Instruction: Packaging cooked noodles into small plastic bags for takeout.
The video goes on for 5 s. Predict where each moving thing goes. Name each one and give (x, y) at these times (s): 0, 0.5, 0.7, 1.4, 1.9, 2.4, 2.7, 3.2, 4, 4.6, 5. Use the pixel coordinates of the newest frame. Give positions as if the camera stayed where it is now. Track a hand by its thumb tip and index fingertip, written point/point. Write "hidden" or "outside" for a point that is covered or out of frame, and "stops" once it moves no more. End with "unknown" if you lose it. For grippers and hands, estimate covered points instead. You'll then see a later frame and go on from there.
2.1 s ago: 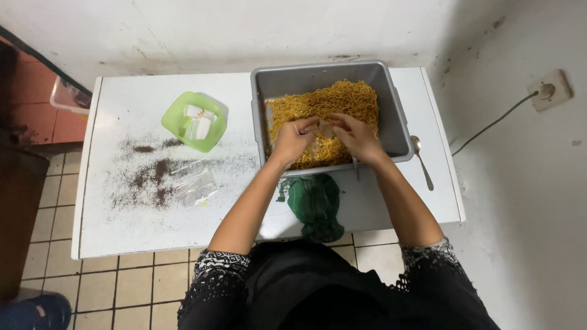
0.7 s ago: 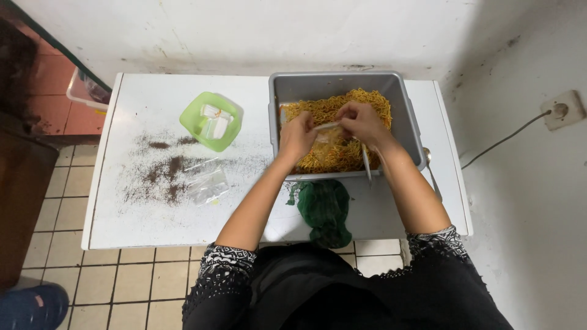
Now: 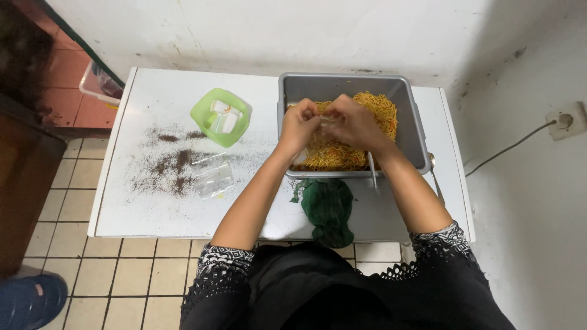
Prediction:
small clear bag of noodles: (319, 134) (307, 136) (301, 141) (296, 136) (299, 139) (301, 151) (304, 151) (304, 143) (226, 152) (179, 157) (179, 157)
small clear plastic noodle bag: hidden hidden hidden hidden hidden hidden hidden hidden hidden (244, 157) (286, 160)
stack of empty clear plastic bags: (214, 177) (214, 177) (214, 177) (214, 177) (214, 177) (214, 177) (214, 177) (214, 177) (204, 177) (201, 173) (242, 185)
left hand: (321, 118)/(318, 116) (317, 133)/(321, 127) (295, 144)/(303, 148) (298, 152)/(296, 152) (292, 153)/(293, 146) (300, 156)/(302, 149) (301, 146)/(294, 144) (304, 151)/(296, 151) (245, 175)/(246, 171) (241, 170)/(220, 146) (264, 172)/(269, 175)
right hand: (324, 128)/(328, 114) (314, 133)/(296, 120) (308, 135)/(313, 128) (307, 148)/(307, 144) (302, 149)/(300, 148) (306, 152)/(302, 143) (308, 152)/(309, 145) (307, 153)/(309, 146) (259, 160)/(259, 164) (251, 162)/(254, 161) (304, 157)/(301, 156)

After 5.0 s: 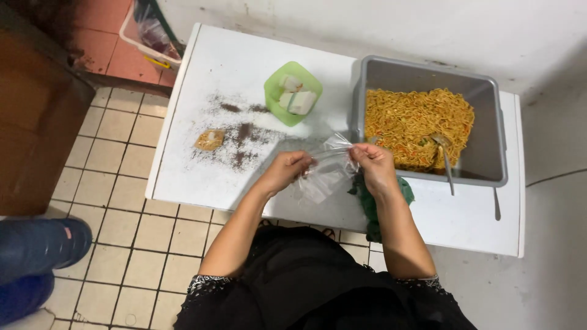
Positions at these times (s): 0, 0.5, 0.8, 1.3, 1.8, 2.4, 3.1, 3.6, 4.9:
small clear plastic noodle bag: (336, 151) (425, 169) (418, 180) (420, 193) (430, 188) (429, 170) (429, 141) (428, 139) (420, 134)
stack of empty clear plastic bags: (316, 183) (332, 167) (432, 179) stops
metal serving spoon: (446, 160) (446, 160) (446, 160) (446, 160) (446, 160) (446, 160) (444, 161) (420, 166) (513, 140)
left hand: (312, 162)/(316, 166) (315, 148)/(293, 133) (422, 194)/(417, 172) (410, 185)/(411, 176) (419, 171)/(417, 161) (412, 174)/(425, 173) (420, 149)/(425, 132) (420, 152)/(423, 133) (415, 149)/(423, 122)
right hand: (354, 149)/(351, 149) (447, 172)/(441, 172) (420, 183)/(429, 186) (427, 189)/(437, 186) (449, 189)/(450, 173) (467, 175)/(462, 153) (444, 172)/(445, 162) (441, 159)/(429, 161) (544, 153)/(530, 149)

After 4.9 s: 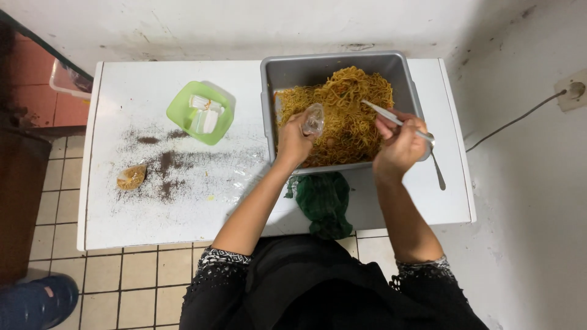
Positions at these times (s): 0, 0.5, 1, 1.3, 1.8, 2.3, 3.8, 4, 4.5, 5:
small clear plastic noodle bag: (313, 120) (310, 121) (318, 114) (319, 117) (324, 123) (324, 118) (332, 131) (328, 131) (331, 129) (332, 126)
metal serving spoon: (383, 112) (333, 130) (333, 133) (326, 138) (336, 136) (338, 134) (353, 158) stops
left hand: (312, 135)/(311, 108) (311, 131)/(302, 99) (312, 128)/(301, 101) (315, 130)/(309, 101) (311, 131)/(313, 108) (326, 124)/(315, 99) (330, 129)/(327, 121) (317, 120)/(311, 112) (326, 124)/(319, 115) (323, 115)/(319, 111)
right hand: (411, 120)/(400, 117) (334, 144)/(331, 138) (334, 144)/(333, 138) (334, 151)/(330, 144) (342, 142)/(341, 136) (348, 155)/(345, 150) (335, 119)/(337, 107) (342, 117)/(342, 107) (340, 111)/(337, 101) (342, 111)/(340, 103)

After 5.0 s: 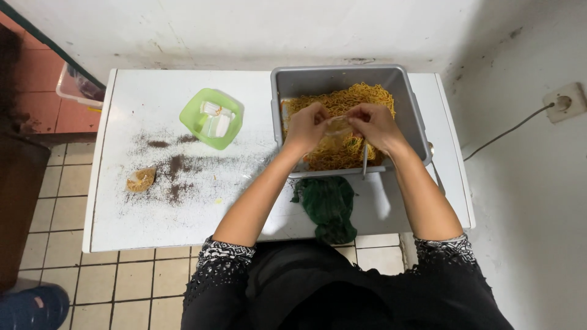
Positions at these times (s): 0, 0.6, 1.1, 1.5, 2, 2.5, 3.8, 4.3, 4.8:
small clear plastic noodle bag: (338, 134) (334, 131) (328, 134) (331, 119) (354, 141) (347, 159) (317, 152) (293, 153) (253, 173)
left hand: (329, 122)/(326, 118) (337, 135)/(340, 127) (323, 135)/(343, 134) (333, 136)/(331, 144) (344, 149)/(345, 142) (342, 143)/(347, 143) (318, 163)/(322, 160) (296, 163)/(303, 167) (262, 175)/(272, 185)
right hand: (349, 119)/(347, 111) (336, 129)/(326, 104) (336, 153)/(334, 142) (340, 142)/(340, 139) (353, 148)/(355, 147) (348, 148)/(350, 143) (329, 150)/(326, 145) (330, 167)/(328, 170) (278, 196)/(277, 188)

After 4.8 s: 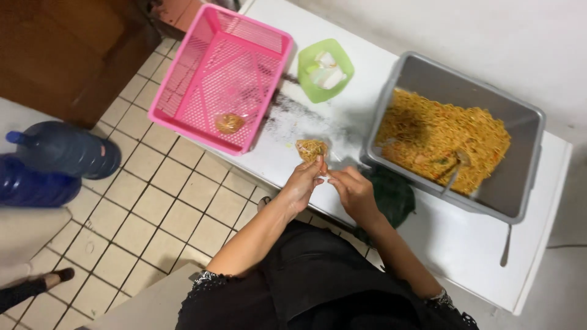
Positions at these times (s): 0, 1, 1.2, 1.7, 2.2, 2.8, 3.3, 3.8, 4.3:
small clear plastic noodle bag: (312, 149) (287, 161) (280, 163) (282, 167) (295, 140) hidden hidden hidden hidden
left hand: (316, 155)/(322, 168) (280, 158)/(281, 152) (281, 164)/(283, 161) (281, 155)/(274, 153) (300, 139)/(296, 130) (260, 150)/(258, 139) (259, 193)/(261, 189) (249, 180)/(255, 181) (240, 188)/(252, 190)
right hand: (330, 181)/(331, 173) (286, 150)/(292, 145) (282, 160)/(284, 151) (283, 156)/(283, 153) (300, 132)/(296, 136) (340, 165)/(335, 168) (308, 184)/(305, 184) (275, 203)/(272, 207) (270, 186)/(267, 193)

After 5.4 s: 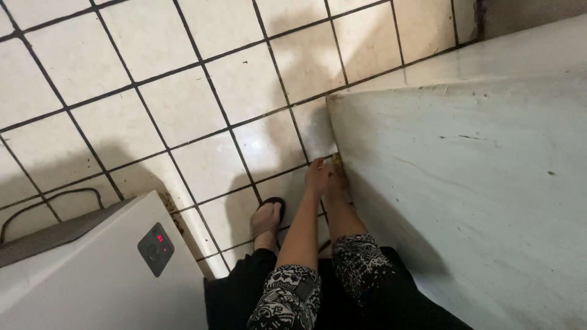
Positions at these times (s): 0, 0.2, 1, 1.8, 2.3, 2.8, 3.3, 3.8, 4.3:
small clear plastic noodle bag: (337, 161) (334, 166) outside outside outside outside outside outside outside
left hand: (329, 163)/(322, 158) (324, 157)/(319, 147) outside outside outside outside outside outside outside
right hand: (326, 161)/(328, 160) (326, 163)/(327, 164) outside outside outside outside outside outside outside

